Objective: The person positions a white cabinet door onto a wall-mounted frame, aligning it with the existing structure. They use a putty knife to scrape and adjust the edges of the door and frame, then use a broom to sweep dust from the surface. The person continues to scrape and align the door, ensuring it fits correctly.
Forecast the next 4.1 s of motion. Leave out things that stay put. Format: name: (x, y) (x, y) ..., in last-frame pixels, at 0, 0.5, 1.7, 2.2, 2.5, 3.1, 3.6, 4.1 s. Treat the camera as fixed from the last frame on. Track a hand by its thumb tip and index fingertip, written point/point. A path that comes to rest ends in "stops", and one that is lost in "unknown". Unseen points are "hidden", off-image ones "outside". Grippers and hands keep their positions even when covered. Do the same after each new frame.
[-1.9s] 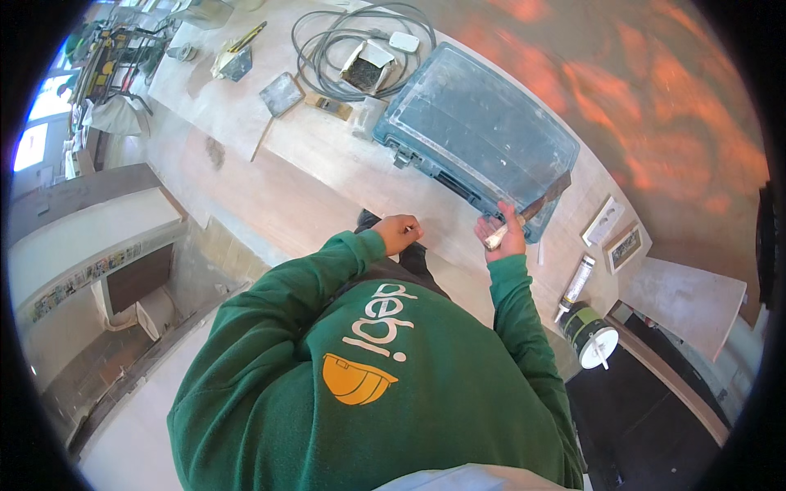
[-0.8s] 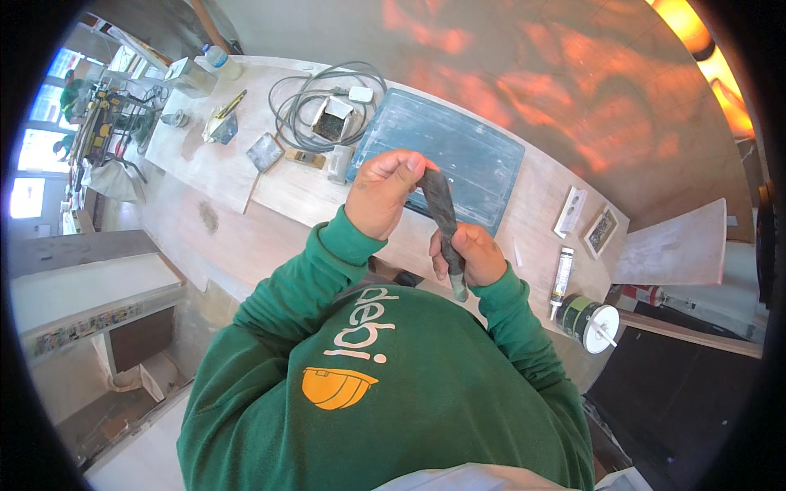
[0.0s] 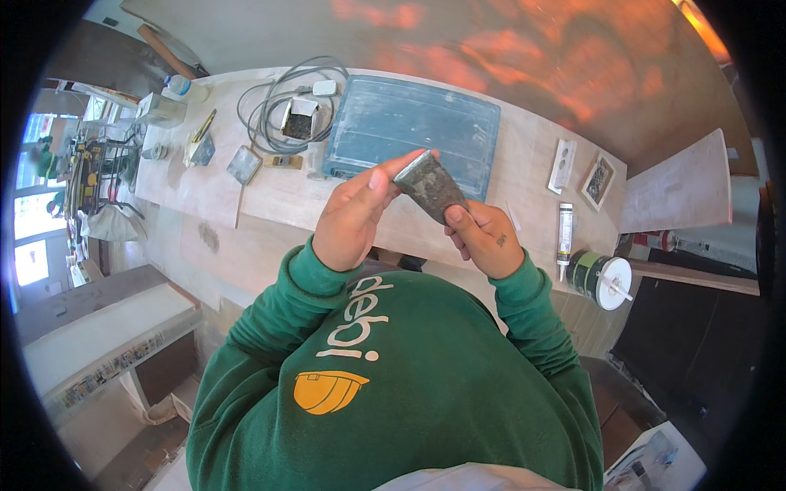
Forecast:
metal putty knife with pale handle: (447, 206) (437, 208) (443, 224) (393, 236) (360, 246) (197, 290) (149, 276) (100, 272)
left hand: (376, 167)/(425, 154) (383, 174)/(393, 162) (401, 206)/(398, 202) (344, 232)/(346, 226) (294, 264)/(302, 259) (221, 370)/(233, 358) (157, 340)/(167, 337) (94, 284)/(97, 275)
right hand: (453, 206)/(451, 234) (441, 213)/(445, 231) (443, 229)/(460, 245) (399, 238)/(421, 248) (356, 252)/(379, 263) (195, 308)/(208, 294) (145, 289)/(159, 284) (98, 262)/(109, 284)

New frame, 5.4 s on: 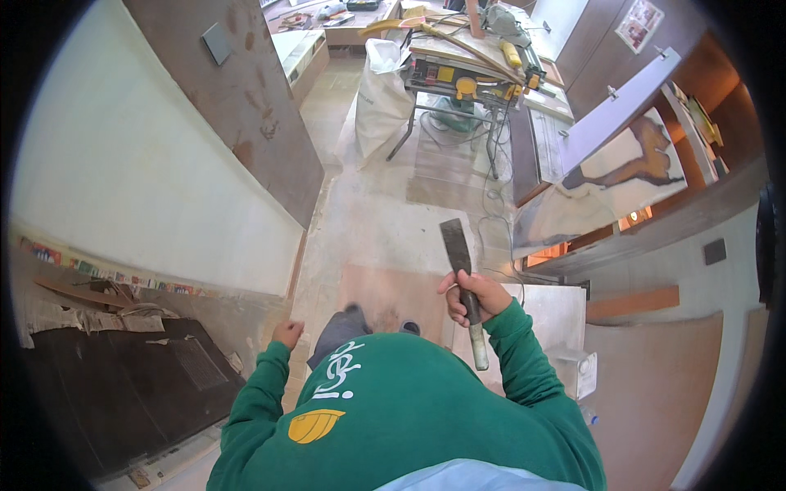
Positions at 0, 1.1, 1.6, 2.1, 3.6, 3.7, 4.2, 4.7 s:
metal putty knife with pale handle: (468, 290) (463, 222) (447, 154) (427, 138) (388, 87) (383, 82) (358, 55) (378, 46)
left hand: (302, 324)/(299, 328) (306, 226)/(302, 233) (307, 193)/(306, 202) (324, 140)/(321, 149) (306, 75)/(310, 82) (303, 68)/(308, 73) (292, 67)/(299, 72) (295, 43)/(304, 48)
right hand: (464, 268)/(443, 292) (452, 229)/(463, 235) (438, 160)/(448, 163) (414, 139)/(426, 147) (381, 89)/(389, 92) (377, 84)/(385, 87) (352, 57)/(360, 61) (371, 49)/(374, 54)

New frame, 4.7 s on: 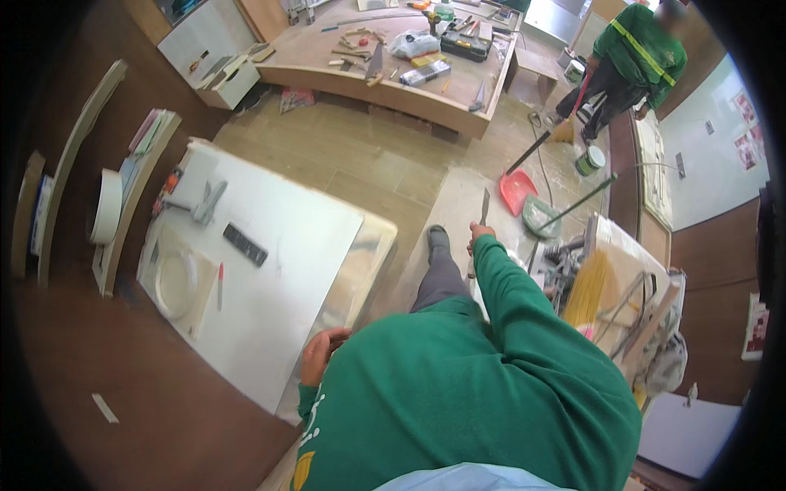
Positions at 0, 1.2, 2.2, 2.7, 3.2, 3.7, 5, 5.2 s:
metal putty knife with pale handle: (483, 218) (532, 156) (582, 159) (601, 147) (608, 138) (571, 144) (641, 216) (653, 233)
left hand: (323, 334)/(341, 331) (412, 145)/(409, 151) outside unknown
right hand: (469, 221)/(471, 231) (520, 176)/(526, 182) (563, 166)/(561, 175) (591, 155)/(583, 157) (600, 145)/(593, 150) (558, 141)/(554, 148) (633, 210)/(628, 212) (646, 229)/(641, 232)

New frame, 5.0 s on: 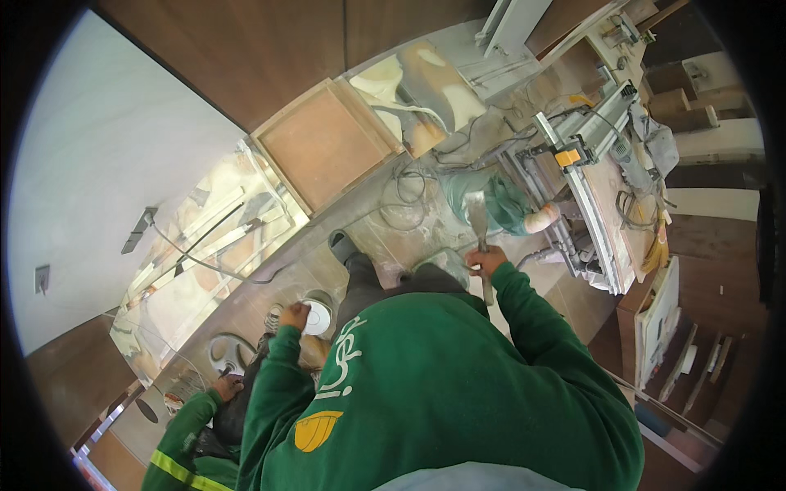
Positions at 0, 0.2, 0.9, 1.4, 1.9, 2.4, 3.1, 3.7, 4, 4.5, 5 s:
metal putty knife with pale handle: (481, 243) (486, 209) (482, 78) (468, 63) (470, 63) (471, 65) (449, 55) stops
left hand: (309, 306)/(306, 310) (308, 256)/(304, 259) (384, 251)/(384, 257) (432, 182)/(433, 188) (434, 163)/(433, 170) (440, 154)/(439, 162) (449, 153)/(447, 163) (453, 158)/(450, 168) (454, 161)/(449, 169) (452, 163)/(448, 170) (449, 168)/(445, 176)
right hand: (469, 255)/(469, 254) (472, 217)/(471, 216) (475, 90)/(480, 93) (468, 74)/(473, 72) (472, 71)/(476, 69) (470, 67)/(475, 64) (433, 89)/(412, 82) (433, 88)/(413, 82) (426, 79)/(406, 75) (431, 84)/(409, 80) (434, 82)/(414, 81)

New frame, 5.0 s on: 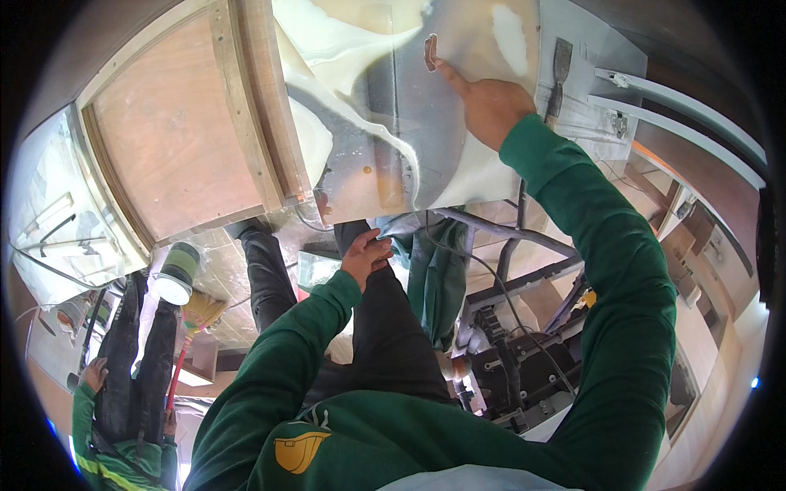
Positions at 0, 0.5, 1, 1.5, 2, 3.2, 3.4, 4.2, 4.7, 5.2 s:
glossy marble-patterned panel: (411, 98) (411, 98) (405, 103) (409, 105) (402, 111) (276, 179) (231, 187) (177, 139) (179, 128) (190, 121)
left hand: (385, 245)/(378, 232) (386, 245)/(387, 241) (416, 209)/(418, 203) (430, 197)/(429, 197) (414, 199)/(423, 201) (264, 273)/(270, 257) (200, 257)/(212, 245) (114, 161)/(132, 164) (116, 145)/(129, 155) (123, 138)/(128, 147)
right hand: (477, 98)/(441, 63) (478, 46)/(463, 26) outside outside outside (478, 32)/(474, 53) (442, 56)/(438, 81) (353, 80)/(355, 91) (348, 75)/(353, 89) (352, 70)/(350, 80)

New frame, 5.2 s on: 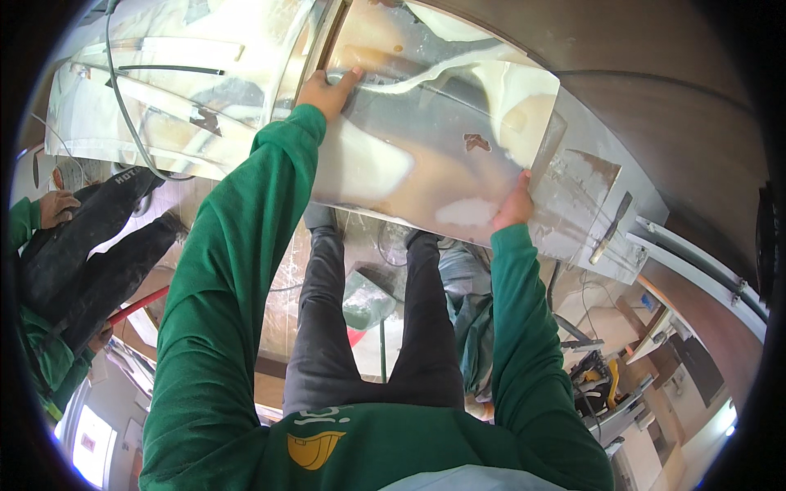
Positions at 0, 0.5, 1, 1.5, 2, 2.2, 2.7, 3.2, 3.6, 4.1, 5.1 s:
left hand: (360, 72)/(323, 78) (366, 79)/(329, 80) (357, 220)/(359, 215) (378, 200)/(375, 190) (380, 189)/(377, 188) (383, 186)/(377, 183) (373, 190)/(372, 185) (381, 191)/(381, 204) (383, 196)/(381, 208) (371, 195)/(374, 203) (368, 190)/(371, 203)
right hand: (527, 172)/(510, 173) (531, 169)/(511, 175) (534, 168)/(516, 166) (537, 168)/(518, 167) (552, 134)/(538, 135) (561, 118)/(554, 119) (546, 113)/(542, 120) (547, 110)/(543, 119) (547, 111)/(544, 119) (546, 113)/(539, 120) (542, 111)/(536, 119)

